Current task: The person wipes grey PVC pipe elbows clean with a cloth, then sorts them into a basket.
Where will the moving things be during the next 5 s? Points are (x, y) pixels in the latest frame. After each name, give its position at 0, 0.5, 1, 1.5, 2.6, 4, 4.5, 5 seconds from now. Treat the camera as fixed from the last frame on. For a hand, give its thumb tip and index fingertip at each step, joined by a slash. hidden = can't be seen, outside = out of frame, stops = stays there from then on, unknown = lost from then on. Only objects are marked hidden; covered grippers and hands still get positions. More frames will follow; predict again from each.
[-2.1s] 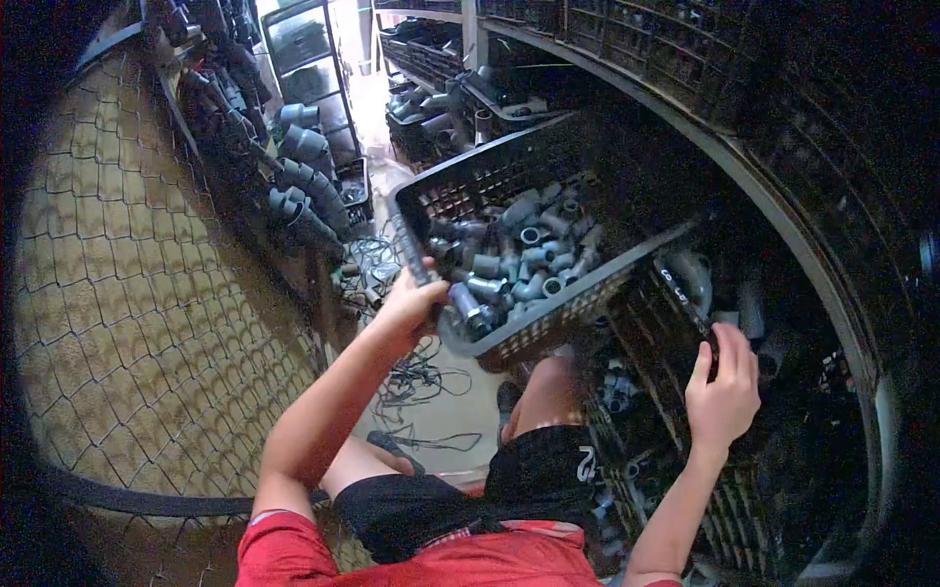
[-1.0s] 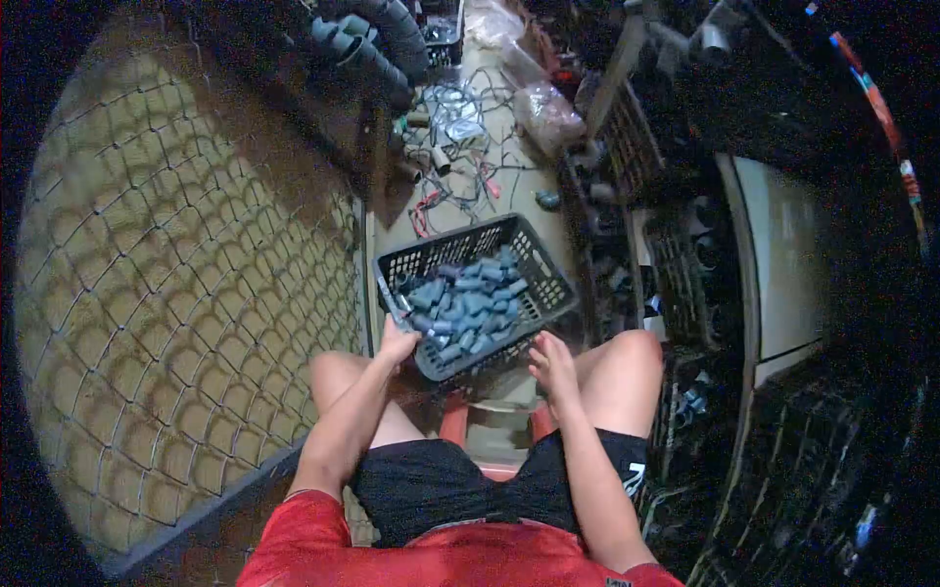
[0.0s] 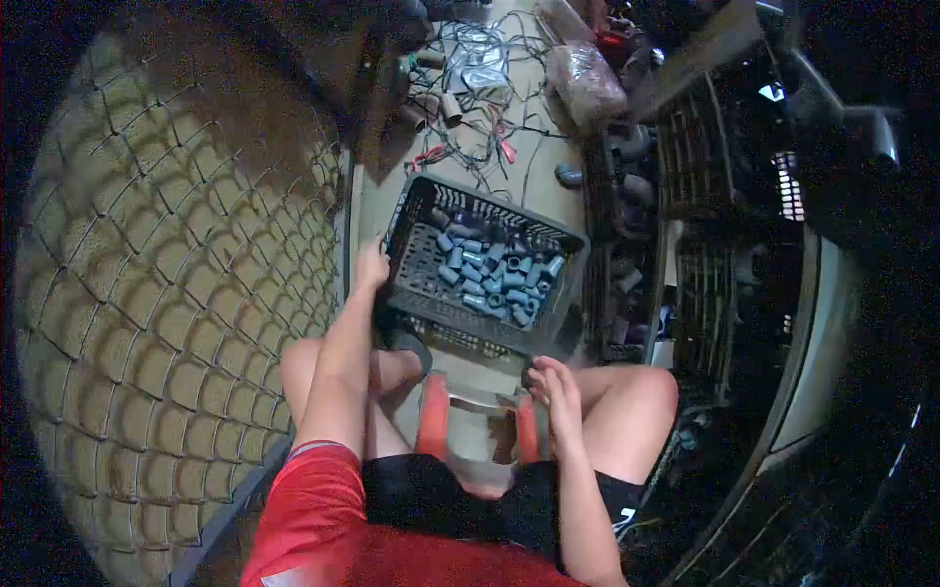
grey-green cloth: hidden hidden hidden (536, 488) (497, 496) (486, 486) (497, 500) (484, 437)
grey PVC elbow: hidden hidden (523, 392) (530, 443) (514, 460) (508, 470) (522, 515) (840, 363)
left hand: (387, 259)/(389, 244) (489, 302)/(484, 300) (528, 399)/(524, 380) (514, 514)/(518, 496) (490, 503)/(494, 490) (496, 491)/(494, 484) (500, 486)/(507, 487) (477, 426)/(487, 424)
right hand: (548, 371)/(539, 362) (532, 376)/(523, 367) (543, 371)/(530, 364) (555, 448)/(538, 452) (506, 463)/(500, 450) (511, 485)/(511, 449) (540, 527)/(540, 480) (831, 341)/(852, 348)

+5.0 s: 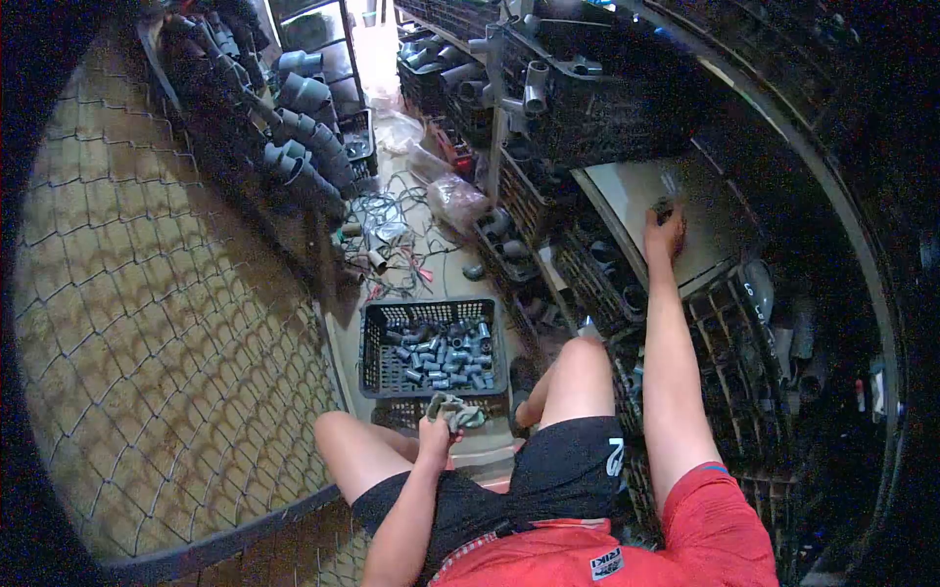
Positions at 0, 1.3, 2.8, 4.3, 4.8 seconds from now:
grey-green cloth: (457, 414) (442, 380) hidden (474, 426) (476, 394)
grey PVC elbow: hidden hidden (479, 435) (480, 407) (497, 382)
left hand: (447, 404)/(455, 403) (442, 367)/(442, 367) (484, 438)/(473, 438) (480, 437)/(482, 415) (478, 395)/(486, 374)
right hand: (643, 208)/(669, 197) (480, 360)/(480, 349) (484, 394)/(477, 389) (487, 404)/(482, 416) (506, 370)/(511, 365)

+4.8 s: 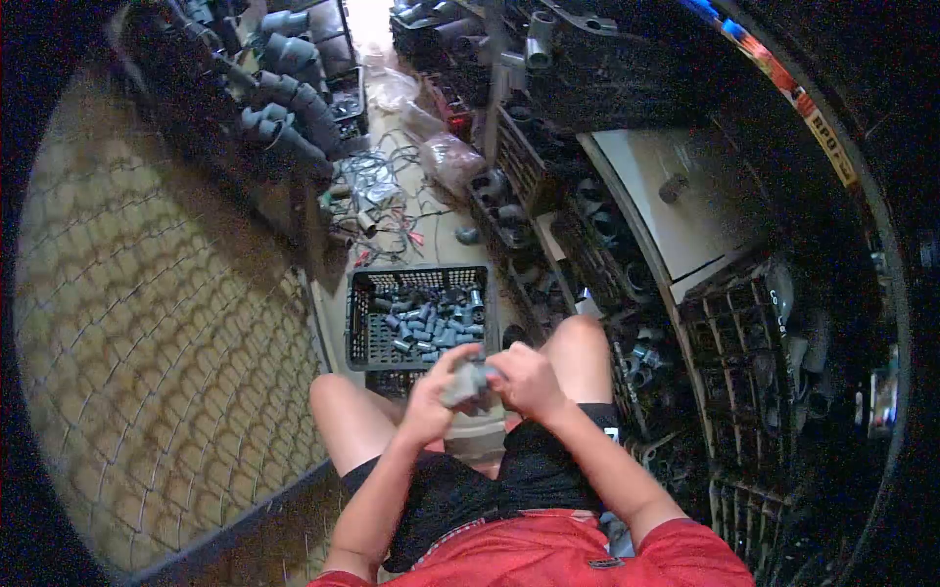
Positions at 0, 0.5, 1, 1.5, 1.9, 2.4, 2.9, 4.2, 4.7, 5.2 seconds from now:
grey-green cloth: (463, 386) (377, 310) (456, 349) (457, 344) (454, 363) (462, 408) (453, 440) (467, 441) (450, 438) (478, 413)
grey PVC elbow: (486, 373) (683, 213) stops
grey PVC elbow: hidden hidden hidden hidden (465, 345) (477, 407) (470, 433) (475, 428) (454, 413) (475, 371)
left hand: (465, 387)/(474, 364) (388, 314)/(381, 316) (446, 353)/(449, 348) (448, 349)/(450, 343) (448, 372)/(461, 350) (472, 428)/(463, 401) (458, 456)/(464, 434) (461, 442)/(459, 429) (449, 436)/(451, 422) (494, 438)/(486, 407)
right hand: (497, 362)/(502, 354) (670, 204)/(696, 200) (670, 207)/(695, 209) (662, 204)/(698, 205) (473, 345)/(468, 333) (469, 403)/(458, 393) (471, 428)/(457, 426) (476, 412)/(476, 409) (458, 394)/(456, 396) (485, 362)/(468, 359)

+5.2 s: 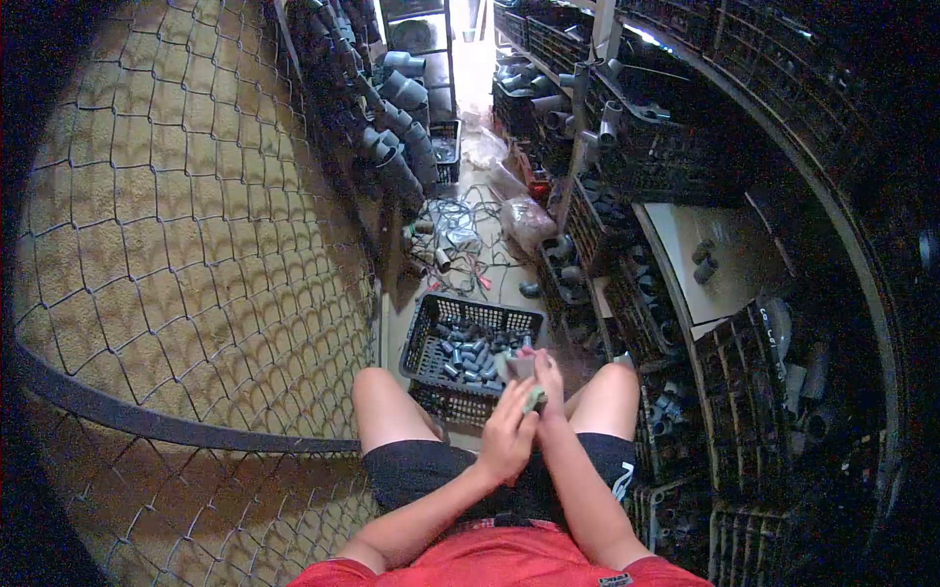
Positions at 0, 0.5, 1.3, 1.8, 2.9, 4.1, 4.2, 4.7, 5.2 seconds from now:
grey-green cloth: (521, 386) (511, 394) (471, 362) hidden (520, 373) (506, 378) (510, 386) (485, 388) (509, 389)
grey PVC elbow: (523, 364) (559, 346) (700, 268) (692, 260) (691, 265) stops
grey PVC elbow: hidden hidden hidden hidden hidden (516, 376) (521, 385) (513, 409) (532, 386)
left hand: (529, 409)/(528, 383) (502, 391)/(499, 378) (476, 359)/(465, 359) (525, 357)/(531, 346) (515, 369)/(522, 360) (500, 380)/(498, 371) (507, 396)/(505, 384) (494, 406)/(492, 397) (509, 396)/(507, 375)
right hand: (534, 354)/(519, 354) (578, 334)/(572, 326) (683, 261)/(713, 257) (680, 264)/(708, 254) (678, 258)/(702, 249) (516, 375)/(497, 389) (524, 380)/(503, 396) (528, 388)/(506, 401) (530, 387)/(528, 377)

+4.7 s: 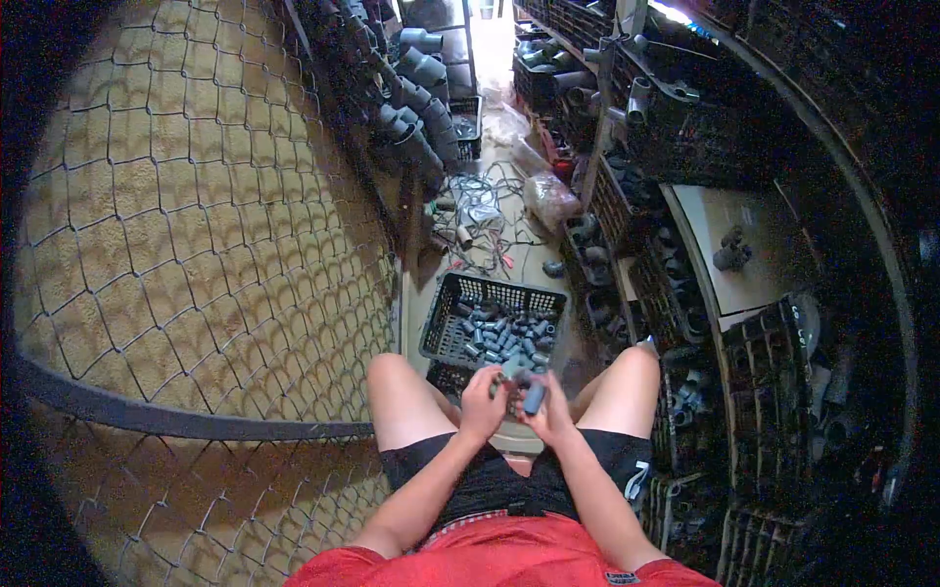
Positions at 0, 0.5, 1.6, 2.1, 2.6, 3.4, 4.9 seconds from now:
grey-green cloth: (507, 374) (531, 377) (518, 410) (515, 402) (506, 388) (535, 396) (507, 350)
grey PVC elbow: (535, 395) (554, 373) (531, 420) (537, 399) (525, 388) (547, 373) (712, 217)
left hand: (515, 393)/(514, 383) (531, 384)/(529, 362) (542, 419)/(538, 413) (520, 400)/(514, 399) (501, 391)/(495, 369) (540, 395)/(542, 382) (501, 350)/(498, 347)
right hand: (550, 374)/(527, 387) (553, 374)/(551, 363) (548, 399)/(548, 407) (549, 379)/(541, 395) (530, 390)/(524, 372) (558, 393)/(559, 363) (574, 312)/(574, 304)

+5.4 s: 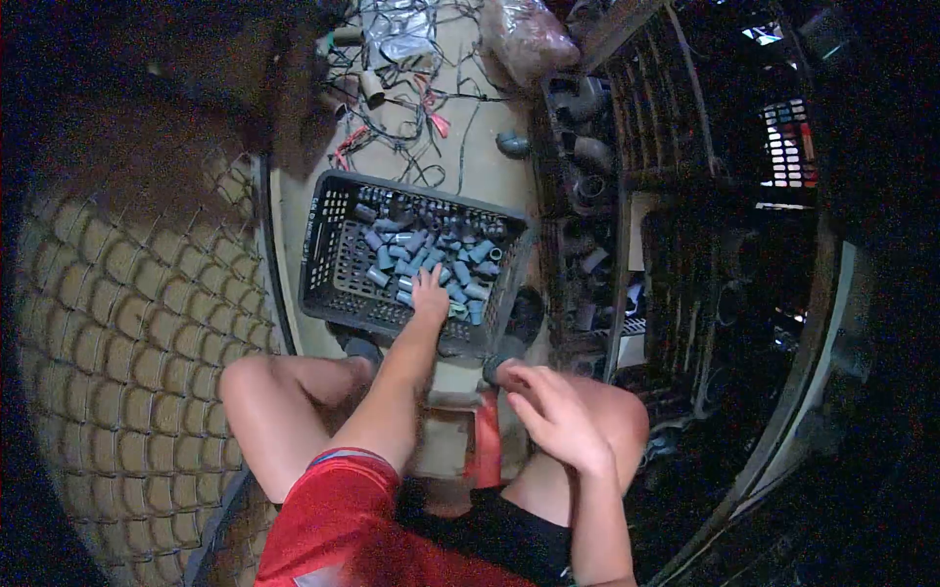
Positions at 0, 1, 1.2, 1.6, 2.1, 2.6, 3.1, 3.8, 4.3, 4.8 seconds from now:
grey-green cloth: (455, 308) (359, 524) (399, 563) outside outside outside outside outside outside outside
grey PVC elbow: hidden (445, 523) (436, 556) outside outside outside outside outside outside outside
left hand: (442, 299)/(440, 297) (381, 544)/(379, 529) (385, 562)/(394, 556) outside outside outside outside outside outside outside
right hand: (516, 399)/(517, 373) (444, 520)/(428, 497) (426, 557)/(419, 542) outside outside outside outside outside outside outside

